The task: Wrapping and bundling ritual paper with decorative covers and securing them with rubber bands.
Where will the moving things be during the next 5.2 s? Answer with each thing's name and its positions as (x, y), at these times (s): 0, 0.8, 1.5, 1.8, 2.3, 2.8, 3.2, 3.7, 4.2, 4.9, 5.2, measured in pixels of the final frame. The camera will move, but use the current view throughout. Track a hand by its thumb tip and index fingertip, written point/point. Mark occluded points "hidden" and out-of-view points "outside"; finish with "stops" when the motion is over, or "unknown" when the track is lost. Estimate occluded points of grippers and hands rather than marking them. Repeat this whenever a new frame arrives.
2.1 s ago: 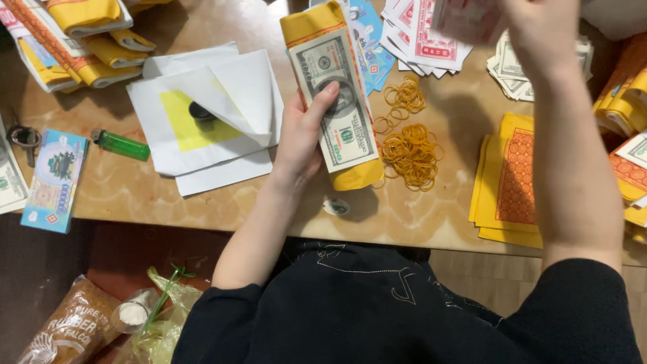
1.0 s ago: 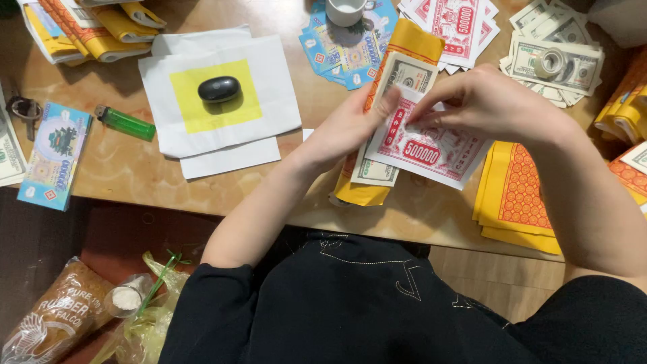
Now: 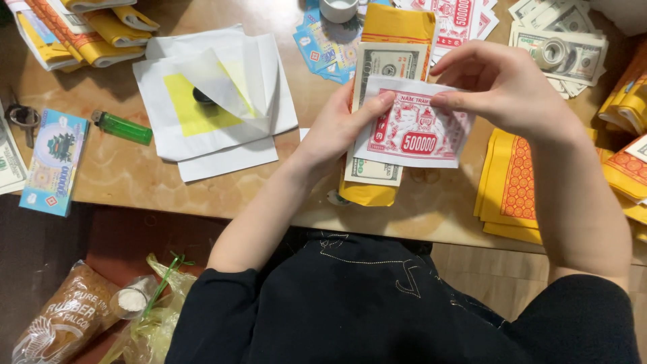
yellow paper bundle with dollar note: (385, 105) (394, 95) (406, 81) (398, 89) (421, 81) (423, 82) (420, 89) (416, 88) (393, 76) (327, 55) (331, 64)
red and white 500000 note: (414, 123) (400, 120) (410, 107) (394, 124) (407, 118) (410, 115) (408, 123) (413, 112) (401, 89) (334, 71) (341, 83)
left hand: (388, 97)/(395, 82) (392, 104)/(397, 82) (398, 81)/(345, 23) (379, 72)/(369, 39) (392, 86)/(389, 55) (399, 96)/(392, 73) (396, 99)/(392, 86) (395, 109)/(392, 96) (369, 85)/(368, 62) (313, 71)/(320, 59) (317, 83)/(325, 66)
right hand: (440, 104)/(434, 81) (420, 102)/(416, 84) (402, 104)/(417, 82) (399, 107)/(406, 80) (433, 94)/(425, 79) (440, 92)/(427, 76) (446, 87)/(429, 73) (452, 79)/(440, 67) (393, 110)/(389, 89) (428, 94)/(430, 87) (408, 73)/(413, 67)

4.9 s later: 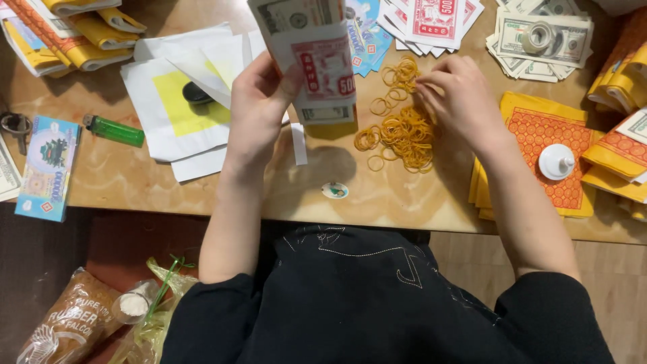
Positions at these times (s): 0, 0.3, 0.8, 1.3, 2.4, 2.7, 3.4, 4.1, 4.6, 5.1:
yellow paper bundle with dollar note: (315, 53) (320, 62) (353, 79) (395, 129) (382, 48) (383, 37) (456, 63) (429, 50) (392, 51) (372, 66)
red and white 500000 note: (323, 69) (331, 80) (354, 112) (389, 163) (391, 80) hidden hidden (420, 70) (398, 69) (385, 84)
yellow rubber band: hidden (396, 69) (403, 71) hidden (421, 78) (423, 68) (421, 68) (420, 67) (396, 72) (383, 86)
left hand: (302, 69)/(309, 57) (307, 81)/(315, 64) (330, 102)/(341, 87) (368, 144)/(383, 132) (398, 105)/(382, 92) (409, 85)/(397, 73) (284, 117)/(368, 22) (366, 47)/(369, 17) (374, 21)/(397, 11) (385, 33)/(391, 24)
right hand: (419, 88)/(421, 81) (399, 68)/(404, 62) (396, 76)/(401, 69) (428, 129)/(405, 104) (408, 88)/(417, 81) (415, 88)/(419, 76) (438, 69)/(461, 54) (456, 47)/(463, 20) (424, 74)/(418, 62) (410, 77)/(403, 77)

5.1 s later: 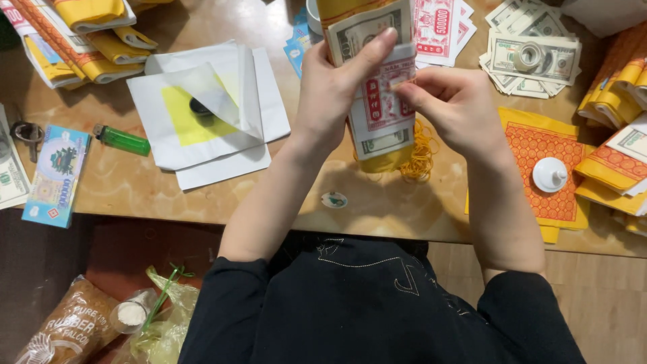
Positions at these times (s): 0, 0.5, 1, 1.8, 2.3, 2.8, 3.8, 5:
yellow paper bundle with dollar note: (374, 76) (353, 85) (363, 97) (345, 65) (351, 69) (354, 71) (364, 85) (299, 20)
red and white 500000 note: (386, 93) (368, 97) (376, 113) (356, 73) (360, 81) (364, 83) (372, 110) (302, 12)
yellow rubber band: (384, 94) (366, 99) (373, 114) (357, 75) (362, 81) (363, 81) (367, 109) (302, 12)
left hand: (386, 45)/(392, 37) (353, 35)/(363, 22) (334, 34)/(346, 22) (352, 56)/(367, 30) (349, 54)/(364, 43) (348, 59)/(366, 49) (352, 54)/(371, 56) (263, 20)/(277, 12)
right hand: (409, 87)/(403, 87) (393, 110)/(387, 106) (402, 113)/(391, 106) (397, 135)/(386, 127) (400, 107)/(396, 62) (432, 62)/(402, 64) (376, 97)/(369, 90) (360, 120)/(350, 104)

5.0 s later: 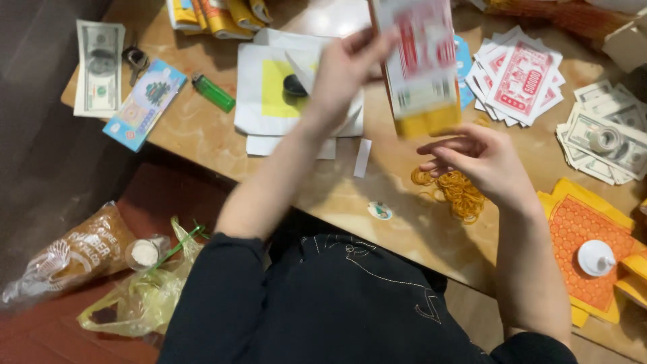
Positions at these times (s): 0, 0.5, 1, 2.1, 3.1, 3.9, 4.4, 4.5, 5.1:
yellow cover sheet with orange pattern: (582, 255) (582, 255) (582, 255) (559, 208) (433, 208) stops
white paper sheets with yellow square: (289, 89) (289, 89) (289, 89) (289, 89) (289, 89) (282, 86) (249, 133) (248, 142) (427, 165)
black oval stone: (294, 86) (294, 86) (294, 86) (294, 86) (294, 86) (300, 70) (292, 80) (293, 79) (304, 74)
white ceramic lid: (595, 258) (595, 258) (595, 258) (606, 269) (598, 257) stops
right hand: (439, 151)/(432, 135) (492, 212)/(479, 196) outside (627, 274)/(640, 270) (510, 207)/(528, 199) (299, 79)/(282, 54) (291, 93)/(275, 68) (285, 89)/(274, 64) (450, 180)/(468, 140)

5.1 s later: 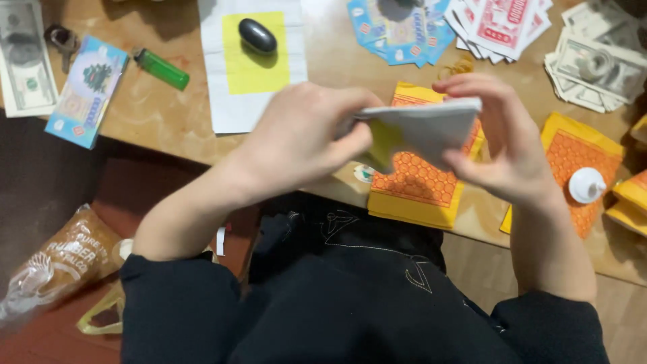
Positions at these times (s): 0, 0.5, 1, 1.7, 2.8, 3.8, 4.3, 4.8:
yellow cover sheet with orange pattern: (419, 170) (419, 170) (419, 170) hidden hidden (472, 95) (483, 157) (454, 192)
white paper sheets with yellow square: (412, 131) (491, 171) (436, 170) (436, 163) (437, 165) (469, 114) (469, 192) (489, 219)
left hand: (365, 123)/(378, 114) (431, 190)/(433, 178) (396, 207)/(395, 220) (424, 209)/(441, 197) (431, 210)/(444, 197) (418, 94)/(427, 70) (399, 115)/(444, 118) (477, 156)/(486, 175)
right hand: (439, 147)/(456, 100) (540, 166)/(555, 150) (432, 108)/(436, 92) (423, 106)/(427, 83) (430, 124)/(437, 113) (497, 131)/(508, 119) (564, 179)/(548, 153) (522, 161)/(493, 147)

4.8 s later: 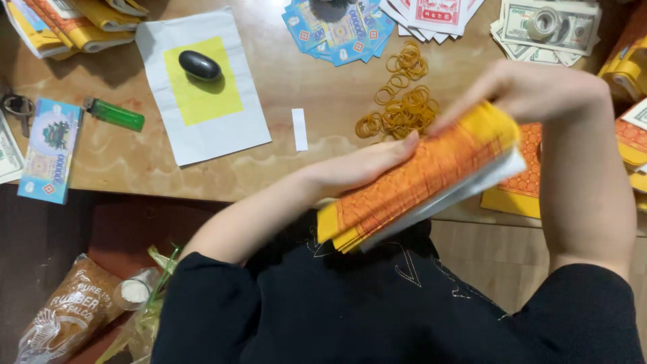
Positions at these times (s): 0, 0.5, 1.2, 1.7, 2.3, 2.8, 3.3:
yellow cover sheet with orange pattern: (421, 176) (401, 109) (409, 113) (408, 120) (465, 90) (464, 88) (423, 108)
white paper sheets with yellow square: (450, 197) (430, 108) hidden hidden hidden hidden hidden
left hand: (416, 138)/(439, 154) (379, 86)/(402, 72) (406, 112)/(404, 91) (410, 121)/(406, 112) (403, 160)/(405, 153) (414, 143)/(414, 113) (424, 126)/(427, 117)
right hand: (467, 135)/(438, 126) (483, 60)/(431, 32) (438, 77)/(417, 53) (429, 74)/(408, 61) (521, 25)/(506, 9) (509, 23)/(491, 15) (442, 59)/(433, 58)

